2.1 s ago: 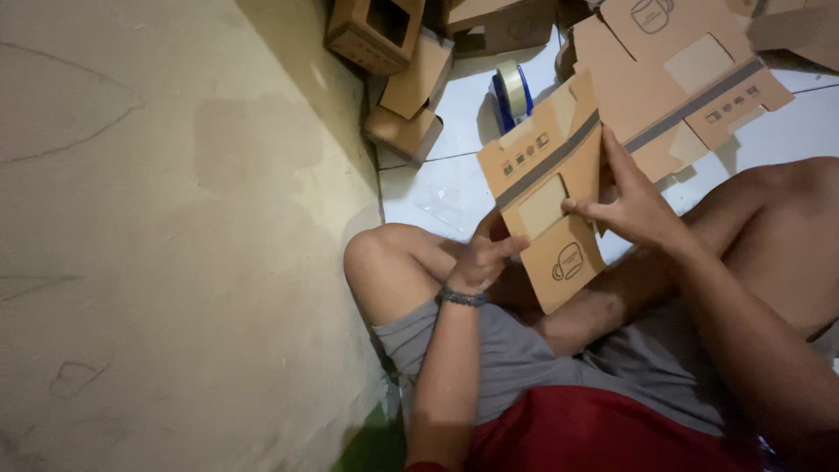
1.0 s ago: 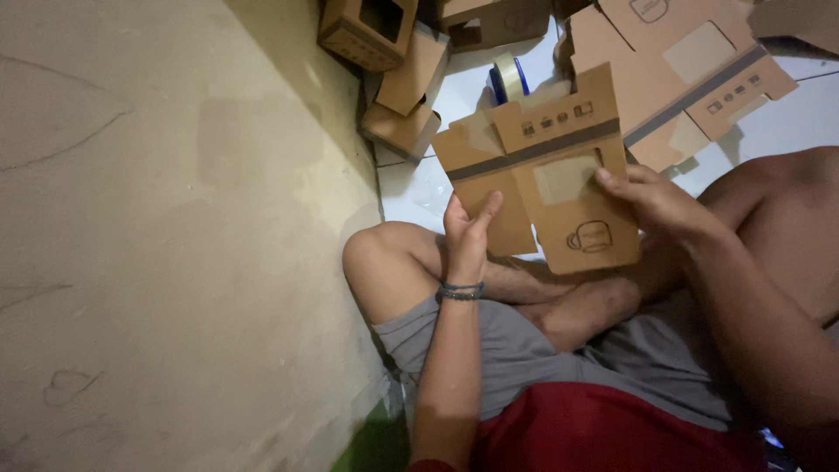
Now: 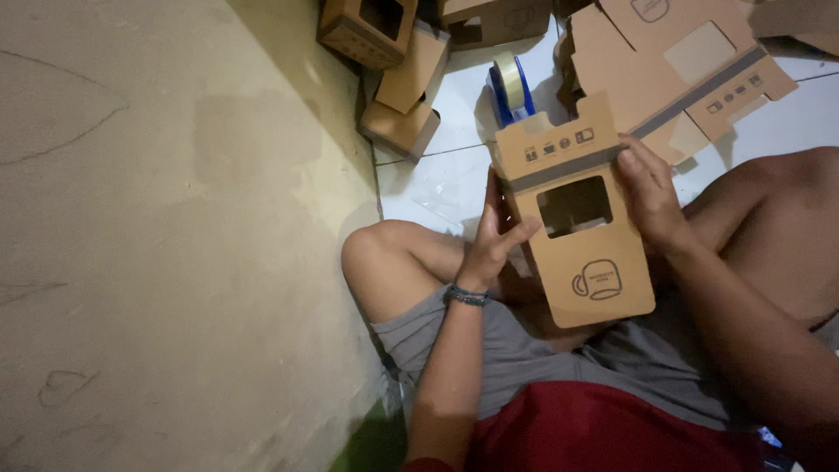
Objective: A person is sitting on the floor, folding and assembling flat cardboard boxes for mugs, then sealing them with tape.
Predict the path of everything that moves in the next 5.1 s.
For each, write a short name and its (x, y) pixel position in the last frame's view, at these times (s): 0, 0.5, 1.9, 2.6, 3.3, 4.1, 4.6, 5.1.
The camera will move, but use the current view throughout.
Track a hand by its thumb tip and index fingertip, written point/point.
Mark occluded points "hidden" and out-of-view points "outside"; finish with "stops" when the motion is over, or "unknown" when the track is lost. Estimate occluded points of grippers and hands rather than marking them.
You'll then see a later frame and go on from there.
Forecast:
brown cardboard mug box with window: (573, 214) (580, 234) (557, 198) (561, 199) (560, 205) (570, 161) (533, 186) (531, 187)
left hand: (537, 227)/(500, 166) (536, 219)/(512, 172) (527, 209)/(501, 173) (546, 223)/(508, 168) (547, 222)/(509, 171) (541, 216)/(526, 186) (517, 210)/(512, 218) (511, 210)/(505, 220)
right hand: (624, 159)/(602, 145) (649, 154)/(609, 146) (646, 143)/(634, 140) (612, 158)/(601, 143) (596, 182)/(575, 170) (574, 201)/(567, 199) (557, 206)/(556, 189) (561, 201)/(566, 186)

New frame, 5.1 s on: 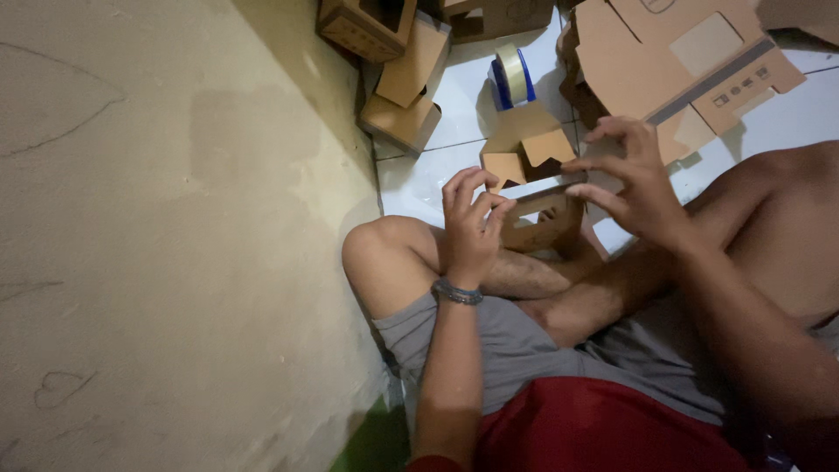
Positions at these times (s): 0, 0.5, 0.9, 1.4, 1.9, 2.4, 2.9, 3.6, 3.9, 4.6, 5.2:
brown cardboard mug box with window: (535, 181) (531, 148) (523, 181) (526, 191) (538, 185) (532, 190) (514, 200) (464, 182) (465, 176) (475, 175) (480, 175)
strip of clear tape: hidden hidden hidden hidden hidden hidden hidden hidden (521, 107) (533, 125) (531, 141)
left hand: (515, 204)/(508, 214) (528, 208)/(516, 190) (515, 216)/(514, 194) (555, 231)/(553, 207) (553, 225)/(543, 199) (551, 225)/(541, 199) (537, 238)/(536, 209) (484, 197)/(471, 176) stops
right hand: (565, 195)/(571, 179) (554, 190)/(562, 188) (611, 141)/(588, 138) (555, 186)/(557, 155) (558, 181)/(568, 146) (560, 182)/(549, 147) (530, 200)/(520, 166) (503, 121)/(521, 120) (524, 122)/(522, 124) (537, 139)/(536, 144) (538, 147)/(531, 153)

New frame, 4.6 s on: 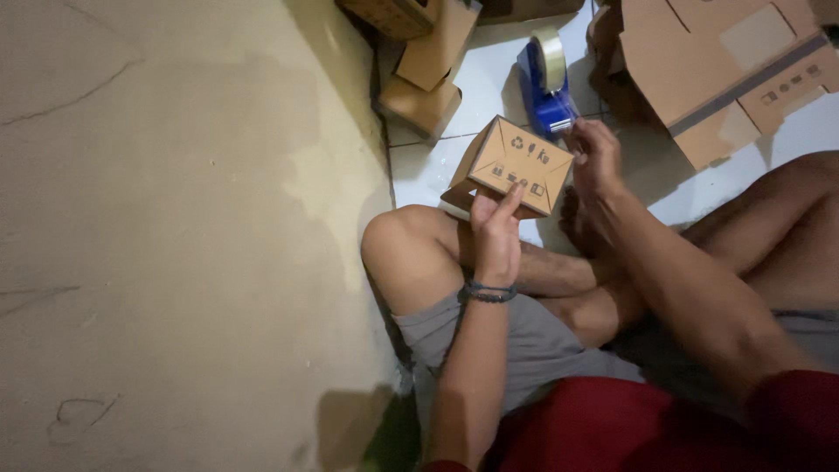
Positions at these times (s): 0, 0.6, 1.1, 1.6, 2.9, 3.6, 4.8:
brown cardboard mug box with window: (511, 169) (513, 170) (512, 172) (534, 179) (517, 188) (546, 194) outside
strip of clear tape: (568, 118) (561, 134) (572, 162) (586, 199) (553, 197) (584, 211) hidden
left hand: (525, 193)/(508, 171) (518, 190)/(506, 175) (521, 185)/(510, 172) (566, 195)/(543, 176) (553, 187)/(542, 186) (572, 236)/(570, 195) (561, 226)/(565, 205)
right hand: (570, 132)/(570, 137) (569, 141)/(560, 147) (544, 160)/(547, 171) (607, 209)/(616, 149) (567, 223)/(585, 194) (614, 164)/(612, 176) outside

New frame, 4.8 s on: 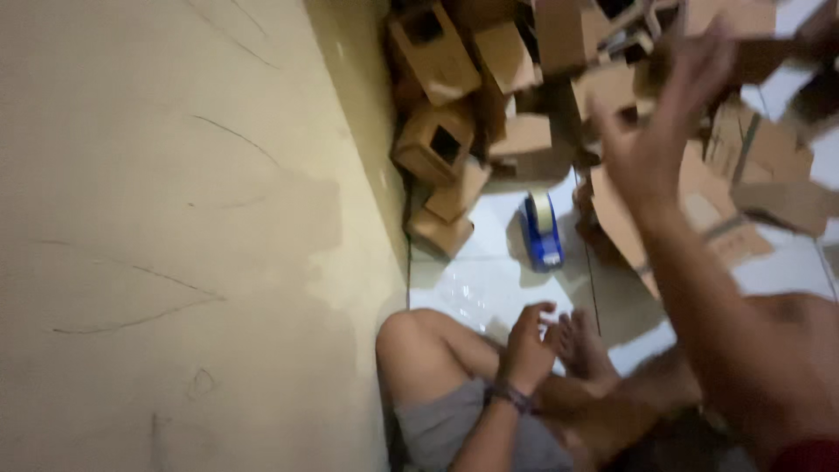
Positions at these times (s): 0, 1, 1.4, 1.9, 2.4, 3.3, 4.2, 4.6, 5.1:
brown cardboard mug box with window: (688, 216) (688, 201) (640, 222) (584, 305) (599, 309) (608, 306) (601, 329) (597, 340) (601, 310)
left hand: (551, 326)/(554, 309) (559, 327)/(564, 311) (505, 290)/(549, 285) (566, 333)/(568, 308) (552, 322)/(533, 283) (566, 316)/(552, 287) (545, 303)/(544, 271) (540, 307)/(546, 291) (562, 305)/(564, 294)
right hand: (597, 87)/(693, 50) (640, 253)/(660, 227) (714, 269)/(670, 256) (605, 315)/(636, 247) (614, 313)/(612, 262) (638, 281)/(620, 253) (647, 272)/(621, 273) (621, 274)/(600, 294) (667, 272)/(652, 279)

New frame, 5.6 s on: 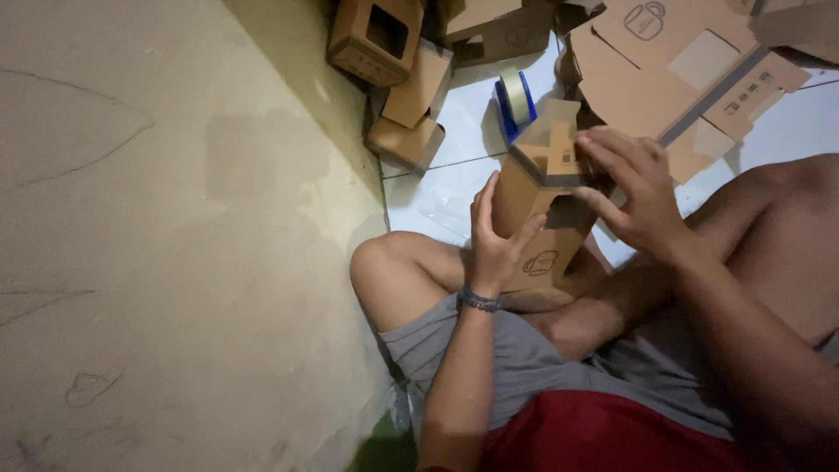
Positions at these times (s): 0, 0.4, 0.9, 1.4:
brown cardboard mug box with window: (551, 203) (568, 207) stops
left hand: (540, 224)/(497, 180) (553, 231)/(510, 182) (558, 240)/(515, 186) (548, 233)/(507, 187)
right hand: (578, 196)/(580, 152) (605, 180)/(600, 163) (597, 184)/(593, 186) (588, 220)/(577, 212)

